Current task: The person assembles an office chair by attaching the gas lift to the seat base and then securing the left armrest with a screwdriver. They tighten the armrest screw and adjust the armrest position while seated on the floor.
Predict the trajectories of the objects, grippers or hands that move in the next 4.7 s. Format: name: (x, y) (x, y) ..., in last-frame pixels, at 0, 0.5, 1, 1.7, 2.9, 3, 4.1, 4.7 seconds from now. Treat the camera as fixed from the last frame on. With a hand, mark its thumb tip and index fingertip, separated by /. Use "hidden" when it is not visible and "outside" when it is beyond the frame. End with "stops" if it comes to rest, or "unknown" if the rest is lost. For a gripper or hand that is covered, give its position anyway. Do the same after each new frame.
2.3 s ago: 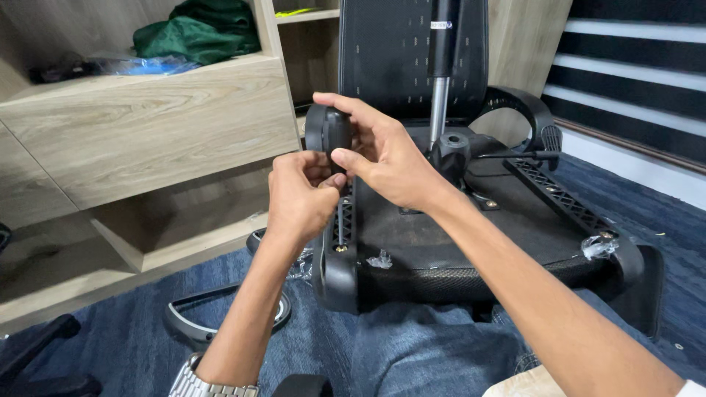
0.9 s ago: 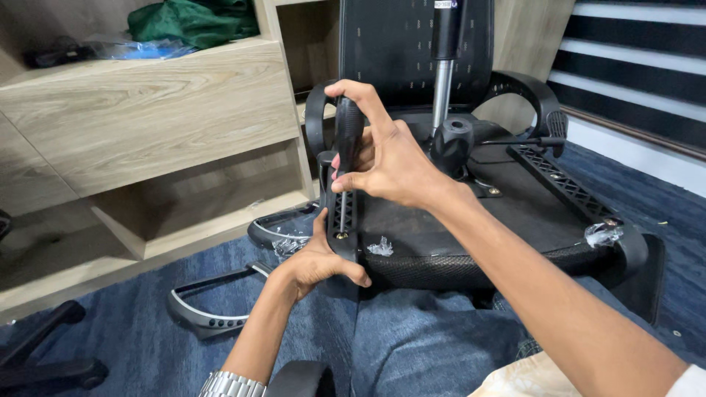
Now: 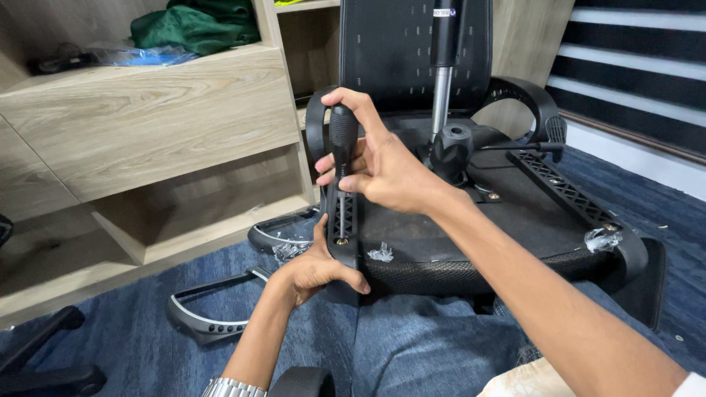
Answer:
black-handled screwdriver: (343, 165) (348, 166) (346, 166) (347, 168) (344, 167) (344, 167) (348, 157) (328, 164)
left hand: (360, 290)/(319, 218) (360, 289)/(314, 221) (360, 291)/(319, 218) (360, 293)/(316, 221) (359, 291)/(318, 217) (359, 291)/(319, 219) (364, 276)/(323, 216) (365, 279)/(322, 217)
right hand: (342, 187)/(326, 104) (341, 186)/(331, 102) (332, 195)/(330, 100) (335, 195)/(329, 104) (339, 184)/(326, 108) (333, 187)/(327, 107) (345, 175)/(330, 92) (318, 188)/(314, 95)

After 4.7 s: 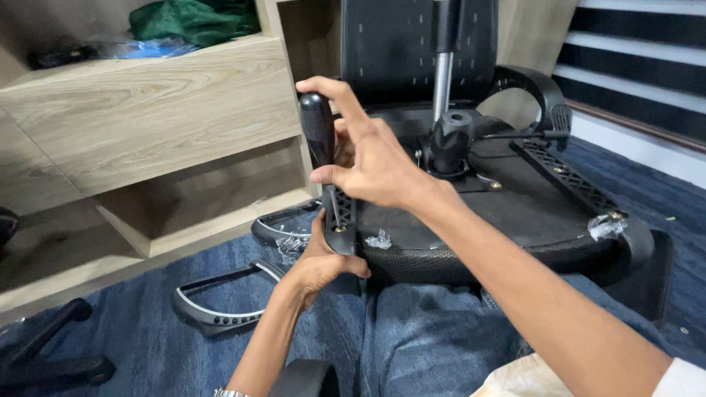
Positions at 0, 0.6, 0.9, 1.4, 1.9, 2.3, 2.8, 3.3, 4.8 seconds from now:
black-handled screwdriver: (325, 158) (333, 154) (335, 155) (334, 157) (343, 155) stops
right hand: (315, 181)/(309, 87) (326, 173)/(311, 78) (319, 180)/(321, 82) (327, 173)/(316, 85) (328, 173)/(332, 84) (337, 175)/(323, 87) (325, 184)/(338, 73) (327, 171)/(356, 75) (334, 166)/(326, 87)

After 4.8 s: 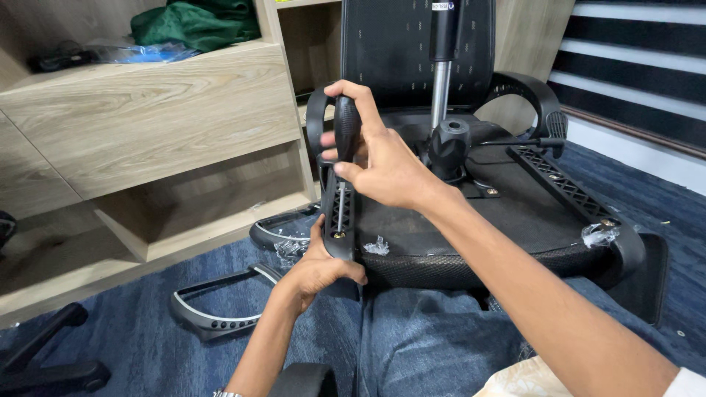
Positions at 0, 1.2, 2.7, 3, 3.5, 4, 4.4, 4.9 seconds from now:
right hand: (337, 170)/(330, 92) (330, 178)/(332, 95) (332, 173)/(334, 92) (326, 166)/(321, 91) (348, 159)/(345, 96) (332, 157)/(327, 96) (340, 90)/(320, 91) (327, 103)/(318, 92)

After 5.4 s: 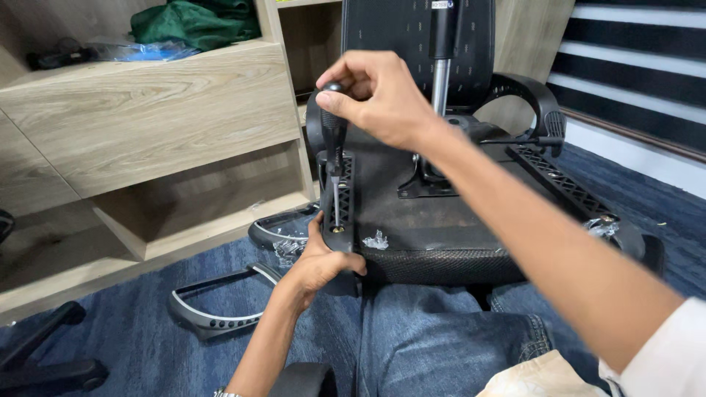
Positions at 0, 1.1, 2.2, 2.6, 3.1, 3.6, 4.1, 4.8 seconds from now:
right hand: (318, 97)/(318, 86) (352, 167)/(336, 161) (339, 163)/(356, 147) (351, 141)/(332, 136) (324, 141)/(351, 134) (326, 154)/(368, 146) (345, 163)/(328, 147) (338, 159)/(331, 145)

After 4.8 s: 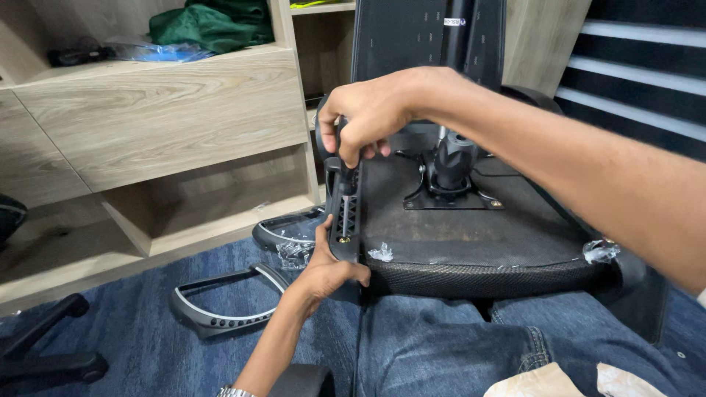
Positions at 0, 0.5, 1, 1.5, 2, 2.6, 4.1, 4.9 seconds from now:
right hand: (350, 166)/(344, 152) (339, 151)/(367, 141) (355, 161)/(344, 143) (343, 157)/(372, 147) (361, 160)/(355, 150) (362, 157)/(339, 130) (354, 172)/(345, 148) (326, 142)/(316, 118)

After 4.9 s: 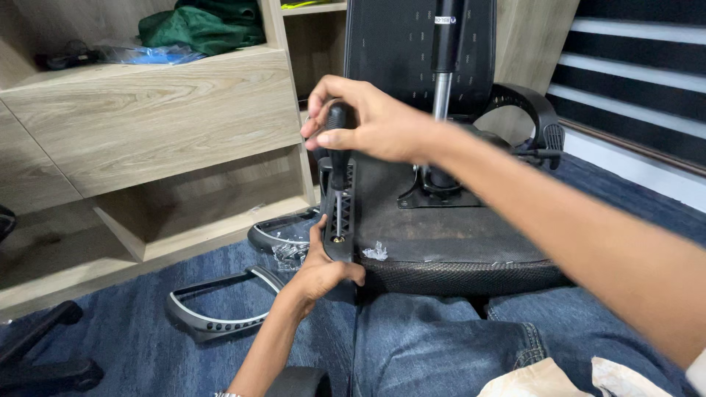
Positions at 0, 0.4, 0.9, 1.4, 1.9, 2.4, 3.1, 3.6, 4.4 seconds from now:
right hand: (318, 141)/(307, 117) (331, 178)/(304, 111) (321, 187)/(312, 103) (315, 198)/(321, 99) (328, 172)/(330, 92) (330, 191)/(327, 101) (330, 192)/(326, 108) (329, 179)/(326, 105) (331, 192)/(329, 110)

